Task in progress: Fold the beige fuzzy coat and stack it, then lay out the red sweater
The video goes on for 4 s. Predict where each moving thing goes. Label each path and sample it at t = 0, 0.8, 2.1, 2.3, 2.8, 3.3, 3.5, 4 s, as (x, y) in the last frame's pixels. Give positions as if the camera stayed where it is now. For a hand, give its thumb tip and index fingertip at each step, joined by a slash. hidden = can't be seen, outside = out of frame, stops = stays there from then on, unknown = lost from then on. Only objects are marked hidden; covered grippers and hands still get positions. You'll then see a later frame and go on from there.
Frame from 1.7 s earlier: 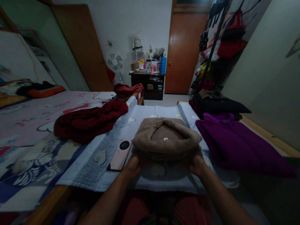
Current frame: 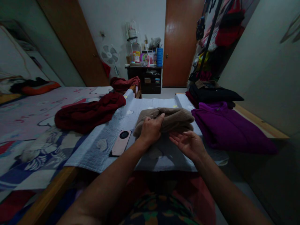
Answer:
beige fuzzy coat: (165, 122) (163, 130) (162, 127) (163, 127) (164, 127) (164, 129) stops
left hand: (159, 129)/(164, 114) (162, 156)/(167, 151) (160, 145)/(163, 143) (160, 142)/(162, 140) (161, 141)/(163, 138) (164, 147)/(164, 144) (164, 151)/(165, 149) (150, 137)/(146, 129)
right hand: (184, 133)/(182, 130) (186, 157)/(186, 149) (172, 145)/(168, 131) (172, 143)/(170, 127) (171, 145)/(170, 132) (178, 149)/(180, 134) (179, 150)/(184, 135) (186, 140)/(188, 129)

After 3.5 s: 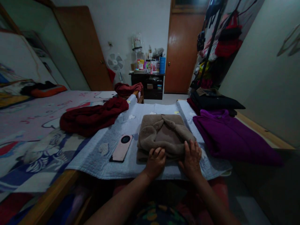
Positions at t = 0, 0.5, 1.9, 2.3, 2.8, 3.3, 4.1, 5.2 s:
beige fuzzy coat: (166, 136) (165, 136) (166, 136) (166, 137) (165, 137) (164, 137) (163, 136) (159, 138)
left hand: (165, 157)/(166, 156) (151, 142)/(148, 135) (158, 139)/(157, 129) (152, 138)/(150, 131) (146, 133)/(140, 130) (146, 136)/(140, 132) (146, 132)/(149, 134) (143, 130)/(141, 126)
right hand: (181, 157)/(185, 142) (187, 146)/(190, 135) (172, 144)/(173, 134) (186, 135)/(189, 128) (182, 133)/(185, 129) (183, 134)/(185, 132) (183, 129)/(179, 131) (178, 138)/(186, 130)

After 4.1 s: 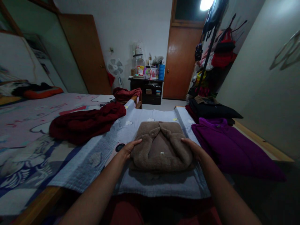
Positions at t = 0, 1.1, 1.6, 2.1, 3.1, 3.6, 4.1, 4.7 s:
beige fuzzy coat: (161, 146) (157, 148) (158, 150) (157, 152) (157, 151) stops
left hand: (143, 141)/(146, 143) (140, 138)/(138, 133) (158, 129)/(158, 123) (158, 132)/(156, 125) (154, 134)/(154, 129) (154, 140)/(155, 140) (156, 142)/(156, 142) (160, 140)/(160, 134)
right hand: (182, 139)/(178, 141) (177, 149)/(185, 139) (161, 135)/(162, 127) (160, 138)/(161, 129) (159, 138)/(161, 129) (160, 138)/(161, 129) (167, 134)/(167, 128) (183, 150)/(182, 149)

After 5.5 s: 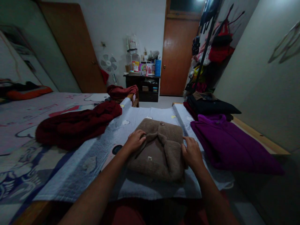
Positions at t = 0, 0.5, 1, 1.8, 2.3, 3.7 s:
left hand: (145, 137)/(147, 135) (141, 136)/(143, 135) (138, 138)/(140, 131) (150, 137)/(146, 129) (142, 136)/(140, 128) (133, 142)/(134, 142)
right hand: (183, 144)/(181, 138) (157, 143)/(158, 132) (158, 135)/(159, 134) (154, 131)/(156, 124) (166, 125)/(169, 118) (178, 140)/(173, 143)

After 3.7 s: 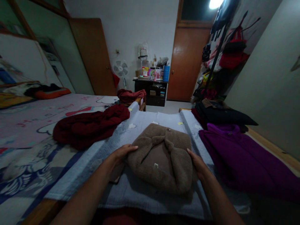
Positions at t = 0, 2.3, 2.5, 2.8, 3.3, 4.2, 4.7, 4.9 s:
left hand: (139, 148)/(140, 148) (151, 172)/(152, 169) (151, 172)/(151, 168) (151, 172)/(150, 167) (142, 148)/(147, 148) unknown
right hand: (185, 150)/(180, 152) (170, 117)/(168, 121) unknown

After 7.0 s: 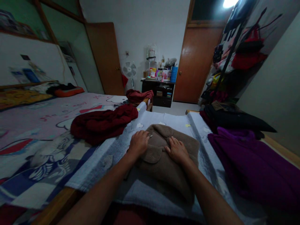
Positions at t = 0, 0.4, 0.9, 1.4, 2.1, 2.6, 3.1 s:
left hand: (148, 138)/(149, 135) (160, 152)/(157, 144) (156, 146)/(151, 145) (155, 144)/(155, 137) (154, 129)/(157, 125) (151, 129)/(153, 127) (146, 152)/(148, 147)

